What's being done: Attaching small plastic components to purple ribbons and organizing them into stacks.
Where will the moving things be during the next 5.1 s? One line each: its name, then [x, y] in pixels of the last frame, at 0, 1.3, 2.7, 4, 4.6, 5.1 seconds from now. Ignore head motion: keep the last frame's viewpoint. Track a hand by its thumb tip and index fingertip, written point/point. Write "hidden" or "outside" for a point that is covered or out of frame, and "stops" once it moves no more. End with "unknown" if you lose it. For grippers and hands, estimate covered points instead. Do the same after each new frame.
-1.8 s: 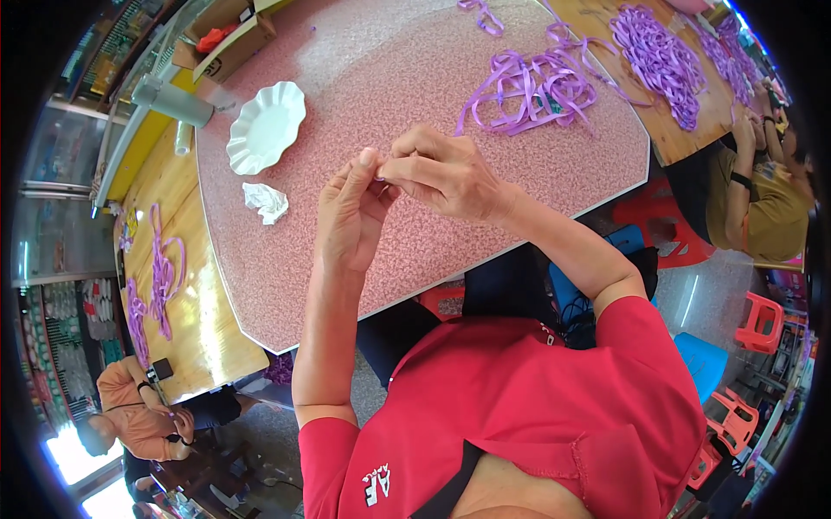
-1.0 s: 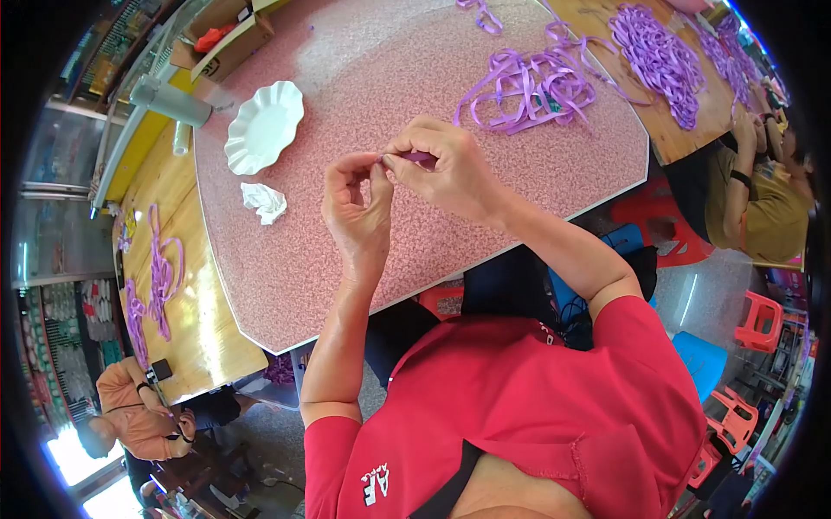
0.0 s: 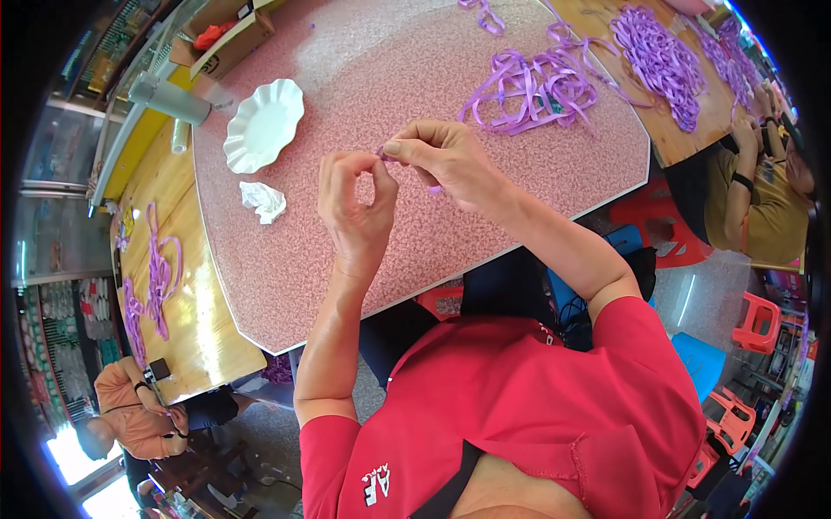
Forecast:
purple ribbon with plastic clasp: [390, 157] [405, 150] [400, 149] [403, 150] [409, 150] [370, 198]
left hand: [380, 165]/[373, 160] [382, 154]/[374, 141] [384, 159]/[379, 158] [389, 165]/[381, 156] [379, 167]/[375, 168] [350, 209]/[354, 219]
right hand: [391, 146]/[389, 156] [394, 132]/[395, 144] [396, 155]/[393, 151] [395, 156]/[398, 158] [396, 155]/[396, 155] [388, 190]/[382, 190]

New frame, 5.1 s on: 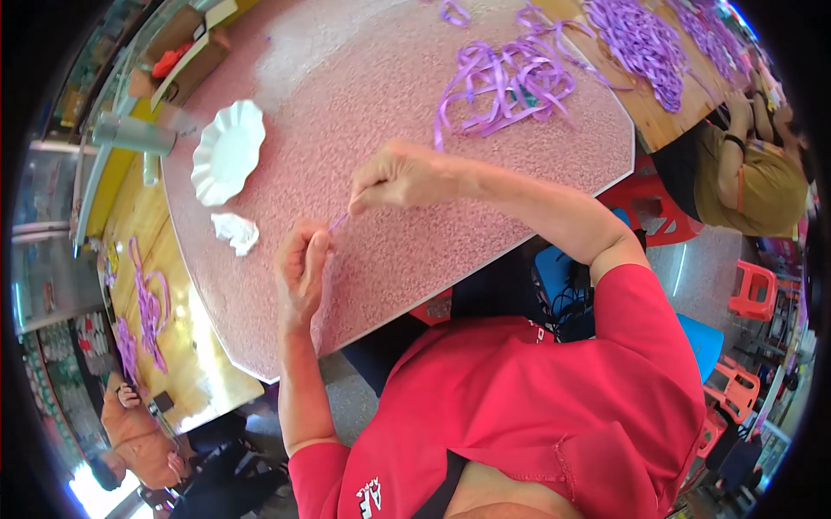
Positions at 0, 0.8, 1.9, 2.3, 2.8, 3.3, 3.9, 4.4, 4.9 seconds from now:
purple ribbon with plastic clasp: [341, 221] [351, 206] [350, 176] [349, 172] [337, 153] [414, 195] [354, 165] [342, 166] [347, 158]
left hand: [322, 234]/[328, 244] [337, 213]/[341, 221] [325, 180]/[352, 208] [331, 188]/[338, 191] [327, 178]/[323, 175] [358, 179]/[351, 172] [320, 161]/[336, 161] [338, 171]/[336, 161] [348, 166]/[341, 161]
right hand: [358, 211]/[352, 210] [364, 195]/[361, 192] [365, 171]/[360, 164] [363, 161]/[356, 158] [351, 151]/[351, 150] [349, 158]/[361, 172] [354, 169]/[348, 163] [359, 173]/[352, 162] [357, 158]/[354, 153]

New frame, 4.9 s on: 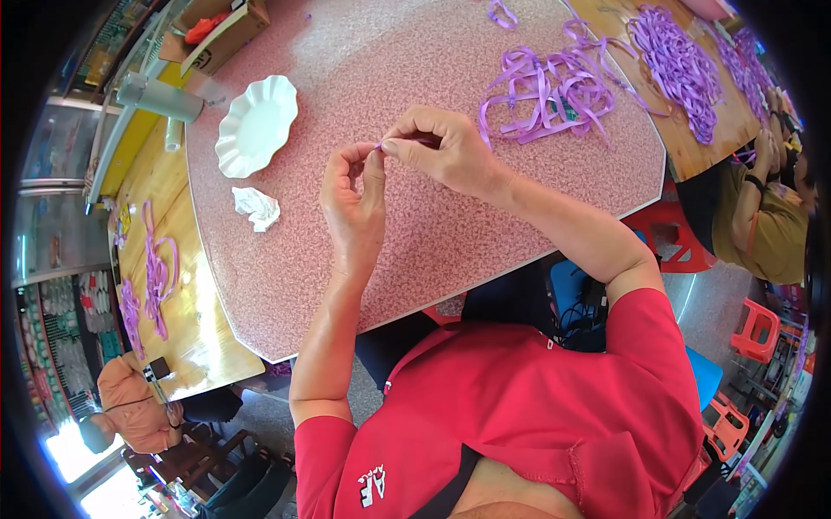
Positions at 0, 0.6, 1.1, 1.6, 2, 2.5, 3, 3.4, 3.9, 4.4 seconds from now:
purple ribbon with plastic clasp: [380, 148] [385, 146] [379, 146] [385, 153] [383, 155] [380, 143] [394, 140] [390, 148] [420, 152] [469, 197]
left hand: [380, 156]/[373, 150] [380, 156]/[370, 150] [379, 156]/[367, 152] [378, 159]/[369, 158] [376, 158]/[371, 158] [366, 150]/[367, 147] [364, 148]/[367, 148] [369, 151]/[376, 148] [383, 183]/[381, 174] [330, 279]/[325, 282]
right hand: [391, 149]/[388, 143] [390, 141]/[387, 151] [390, 152]/[385, 147] [393, 157]/[389, 153] [392, 157]/[388, 149] [384, 146]/[380, 144] [380, 149]/[375, 138] [394, 147]/[392, 137] [399, 168]/[398, 158] [375, 256]/[374, 254]

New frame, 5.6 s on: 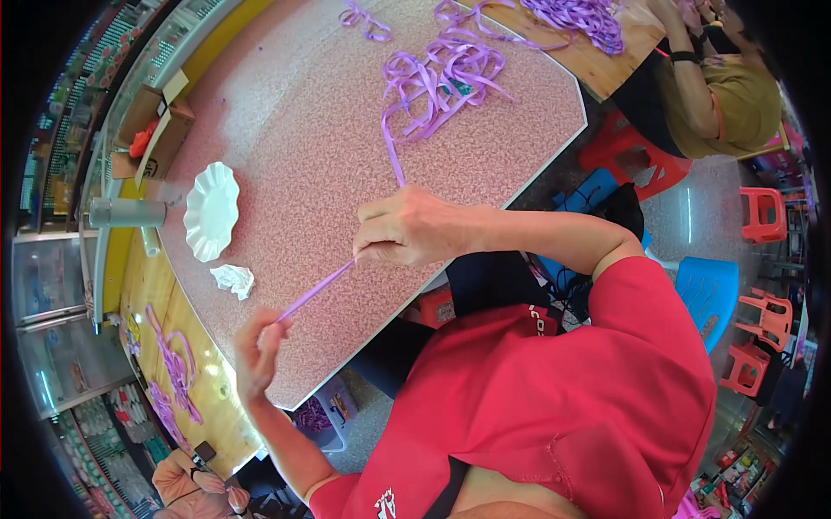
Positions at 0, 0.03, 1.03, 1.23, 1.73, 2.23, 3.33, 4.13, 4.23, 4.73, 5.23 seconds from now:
purple ribbon with plastic clasp: [348, 266] [347, 265] [339, 209] [338, 216] [339, 223] [329, 234] [367, 181] [352, 211] [351, 213] [366, 246] [360, 260]
left hand: [279, 323]/[287, 328] [268, 330]/[277, 334] [202, 355]/[214, 359] [189, 349]/[190, 344] [428, 192]/[410, 135] [359, 183]/[380, 124] [222, 289]/[229, 259] [336, 236]/[350, 237] [338, 237]/[351, 239] [345, 240]/[349, 236] [334, 229]/[350, 234]
right hand: [367, 257]/[366, 252] [369, 256]/[367, 251] [466, 109]/[464, 104] [455, 117]/[447, 115] [434, 192]/[414, 172] [411, 206]/[398, 177] [587, 67]/[572, 61] [337, 230]/[316, 217] [337, 233]/[316, 221] [328, 221]/[310, 207] [325, 215]/[308, 208]

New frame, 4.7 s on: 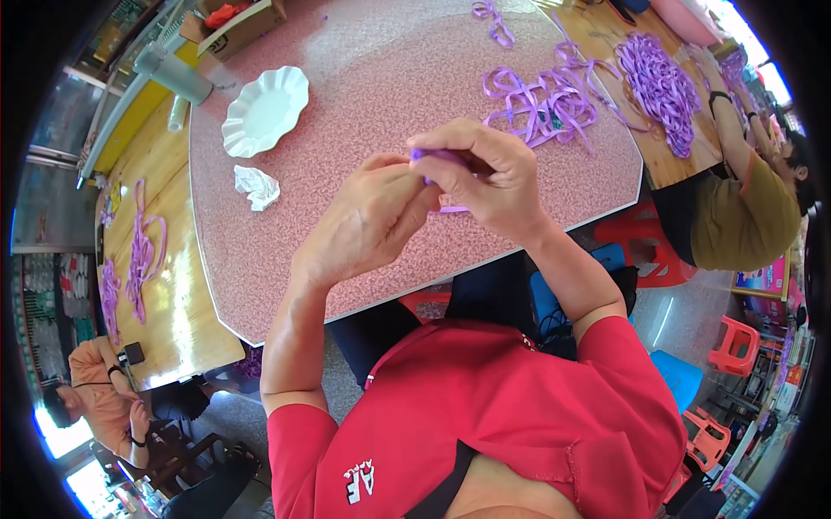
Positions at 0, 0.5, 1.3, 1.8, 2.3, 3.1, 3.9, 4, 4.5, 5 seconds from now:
purple ribbon with plastic clasp: [449, 209] [423, 206] [465, 150] [444, 129] [438, 128] [430, 136] [434, 133] [434, 134] [437, 131] [432, 126]
left hand: [431, 194]/[430, 193] [427, 178]/[430, 192] [403, 112]/[404, 104] [406, 115]/[409, 104] [404, 117]/[405, 108] [409, 120]/[412, 111] [415, 128]/[414, 118] [416, 126]/[414, 118] [415, 123]/[412, 111] [400, 118]/[414, 120]
right hand: [427, 168]/[420, 146] [424, 162]/[415, 146] [436, 106]/[432, 87] [430, 114]/[419, 96] [424, 116]/[418, 100] [427, 121]/[421, 100] [434, 124]/[423, 111] [430, 123]/[419, 112] [429, 119]/[424, 107] [428, 128]/[420, 113]

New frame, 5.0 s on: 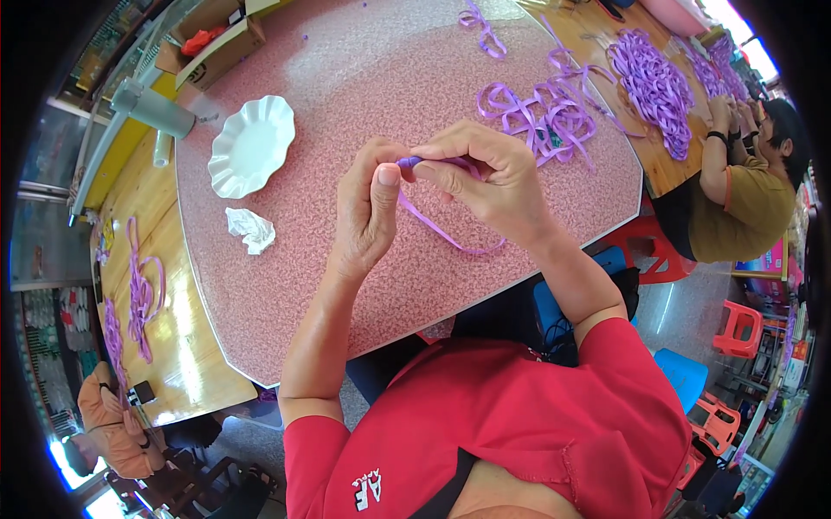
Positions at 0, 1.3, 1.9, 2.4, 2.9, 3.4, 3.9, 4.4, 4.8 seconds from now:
purple ribbon with plastic clasp: [452, 241] [487, 225] [477, 241] [325, 296] [277, 301] stops
purple ribbon: hidden hidden hidden hidden [499, 97] [506, 75] [527, 100] [516, 146] [517, 154]
left hand: [397, 163]/[411, 159] [378, 178]/[400, 182] [400, 180]/[403, 184] [241, 269]/[239, 268] [329, 234]/[321, 209] [452, 162]/[447, 130] [454, 135]/[456, 143] [410, 182]/[414, 175] [460, 182]/[470, 184]
right hand: [427, 169]/[418, 153] [414, 192]/[410, 180] [482, 145]/[476, 126] [522, 104]/[528, 102] [509, 89]/[512, 89] [519, 54]/[516, 53] [590, 76]/[568, 65] [558, 129]/[546, 132] [560, 142]/[544, 135]

